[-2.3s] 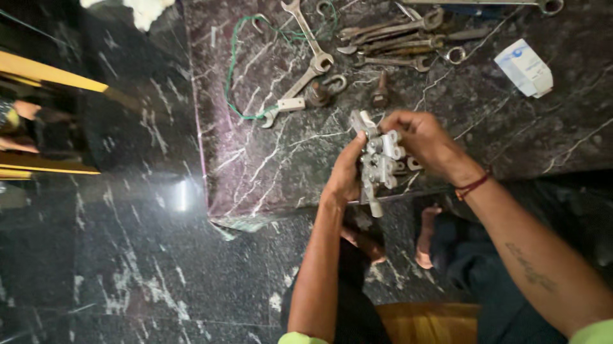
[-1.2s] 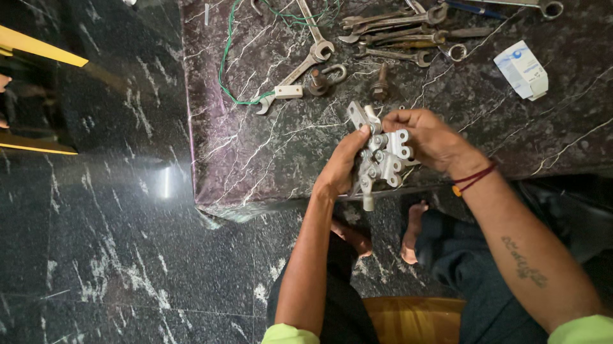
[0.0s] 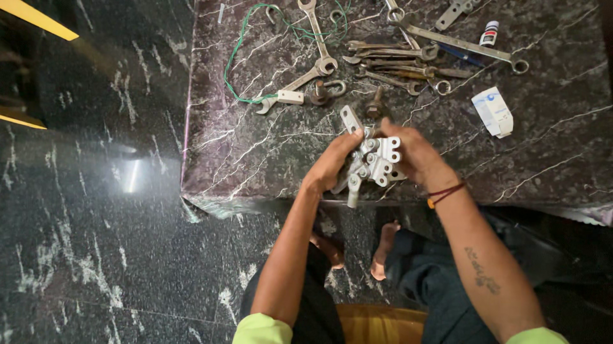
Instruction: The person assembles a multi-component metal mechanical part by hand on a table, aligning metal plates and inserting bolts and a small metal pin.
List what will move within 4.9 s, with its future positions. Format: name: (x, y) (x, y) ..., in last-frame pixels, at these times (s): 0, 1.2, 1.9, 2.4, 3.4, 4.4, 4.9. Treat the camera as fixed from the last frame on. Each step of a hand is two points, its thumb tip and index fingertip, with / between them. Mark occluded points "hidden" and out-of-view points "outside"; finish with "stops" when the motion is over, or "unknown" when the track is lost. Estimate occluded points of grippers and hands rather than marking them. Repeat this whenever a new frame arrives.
right hand: (385, 125)/(377, 133) (385, 126)/(375, 131) (380, 132)/(377, 130) (384, 134)/(376, 131) (381, 130)/(374, 136) (378, 135)/(374, 136) (379, 137)/(373, 134)

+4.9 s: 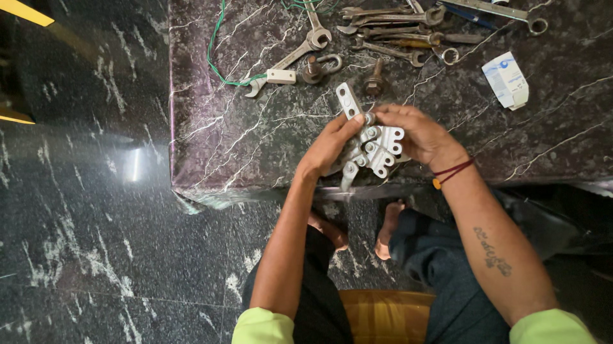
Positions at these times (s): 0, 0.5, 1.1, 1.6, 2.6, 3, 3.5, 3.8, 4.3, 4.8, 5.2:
left hand: (359, 118)/(367, 124) (357, 117)/(365, 123) (356, 116)/(367, 123) (355, 116)/(366, 120) (357, 116)/(367, 120) (357, 117)/(364, 121) (355, 118)/(363, 124) (357, 119)/(364, 124) (358, 120)/(365, 119) (355, 119)/(361, 113) (356, 118)/(358, 109)
right hand: (381, 118)/(374, 115) (383, 113)/(376, 120) (383, 111)/(374, 109) (383, 105)/(372, 113) (380, 113)/(373, 115) stops

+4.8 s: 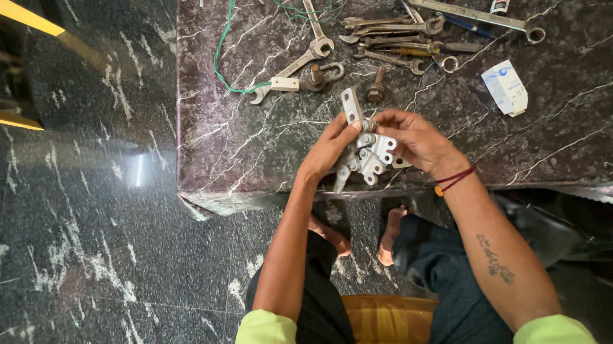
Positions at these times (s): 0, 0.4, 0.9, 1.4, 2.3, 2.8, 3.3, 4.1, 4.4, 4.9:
bolted silver metal plate assembly: (365, 150) (364, 148) (364, 147) (368, 150) (371, 152) (368, 155) (335, 156) (312, 151) (319, 154) (338, 136)
small silver cable lug: hidden hidden hidden hidden hidden (374, 119) (398, 104) (399, 110) stops
large silver cable lug: (401, 162) (401, 162) (401, 162) (401, 162) (401, 162) (401, 162) (401, 162) (401, 162) (405, 160) (396, 96)
left hand: (358, 125)/(364, 119) (358, 125)/(361, 115) (357, 125)/(359, 116) (360, 127)/(361, 120) (368, 129)/(363, 121) (364, 131)/(363, 124) (339, 134)/(361, 140) (313, 138)/(335, 131) (324, 135)/(348, 137) (313, 121)/(329, 117)
right hand: (382, 128)/(374, 124) (381, 124)/(376, 116) (381, 124)/(378, 110) (385, 116)/(375, 113) (383, 117)/(370, 116) (378, 123)/(370, 116) (398, 107)/(402, 109) (401, 139)/(402, 131) (396, 165)/(399, 154) (411, 103)/(410, 101)

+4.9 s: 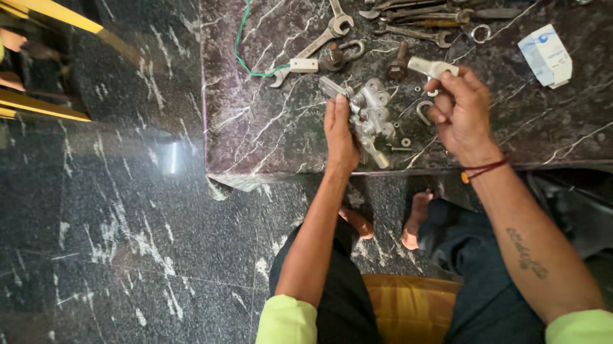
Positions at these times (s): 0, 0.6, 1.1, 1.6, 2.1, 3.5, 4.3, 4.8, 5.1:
bolted silver metal plate assembly: (367, 115) (391, 119) (388, 115) (378, 112) (374, 108) (384, 110) (407, 117) (365, 111) (369, 112)
large silver cable lug: (431, 68) (419, 65) (443, 58) (411, 80) (419, 105) (447, 74) (418, 92) (403, 100) (428, 64)
left hand: (341, 100)/(357, 95) (366, 103)/(367, 93) (372, 105)/(364, 88) (357, 102)/(352, 93) (342, 107)/(352, 91) (355, 105)/(370, 95) (402, 127)/(407, 102) (334, 106)/(350, 95) (337, 103)/(359, 94)
right hand: (448, 75)/(447, 73) (436, 74)/(428, 71) (452, 66)/(448, 64) (426, 86)/(427, 79) (412, 107)/(415, 97) (454, 67)/(447, 66) (417, 98)/(407, 108) (419, 103)/(418, 103) (433, 77)/(426, 87)

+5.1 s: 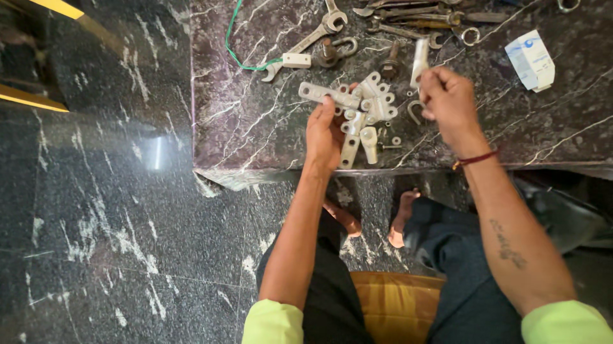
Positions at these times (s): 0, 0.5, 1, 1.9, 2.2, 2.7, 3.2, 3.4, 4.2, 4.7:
bolted silver metal plate assembly: (359, 108) (383, 131) (383, 136) (381, 136) (380, 135) (382, 128) (382, 126) (380, 128) (375, 133) (372, 133)
large silver cable lug: (420, 62) (381, 83) (372, 95) (374, 93) (372, 90) (371, 92) (367, 90) stops
left hand: (328, 97)/(350, 88) (365, 110)/(376, 117) (377, 118)/(382, 114) (377, 113)/(381, 114) (373, 112)/(377, 116) (373, 111)/(377, 114) (369, 109)/(374, 112) stops
right hand: (424, 75)/(416, 85) (392, 95)/(394, 90) (384, 103)/(388, 97) (385, 100)/(389, 96) (382, 101)/(386, 98) (436, 72)/(422, 73) (433, 63)/(430, 68) (395, 88)/(400, 80) (377, 103)/(380, 92) (376, 107)/(379, 96)

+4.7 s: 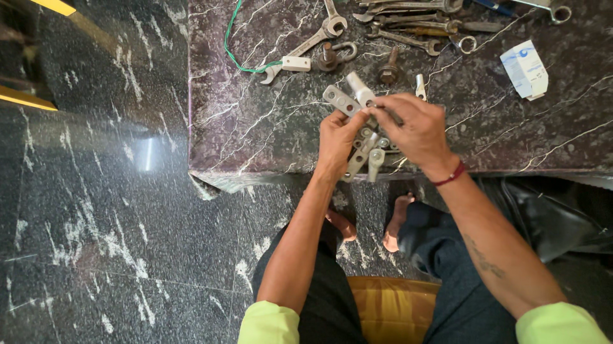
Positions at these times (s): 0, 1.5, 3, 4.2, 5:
bolted silver metal plate assembly: (369, 136) (334, 115) (332, 113) (354, 119) (375, 133)
large silver cable lug: (361, 90) (316, 87) (312, 84) (337, 87) (367, 93)
small steel bolt: hidden (389, 124) (381, 120) (393, 97) (376, 107)
left hand: (365, 112)/(370, 111) (323, 102)/(326, 104) (319, 99)/(322, 98) (343, 104)/(330, 92) (371, 113)/(372, 112)
right hand: (374, 110)/(378, 100) (410, 100)/(409, 96) (385, 119)/(387, 115) (395, 103)/(393, 94) (386, 116)/(381, 106)

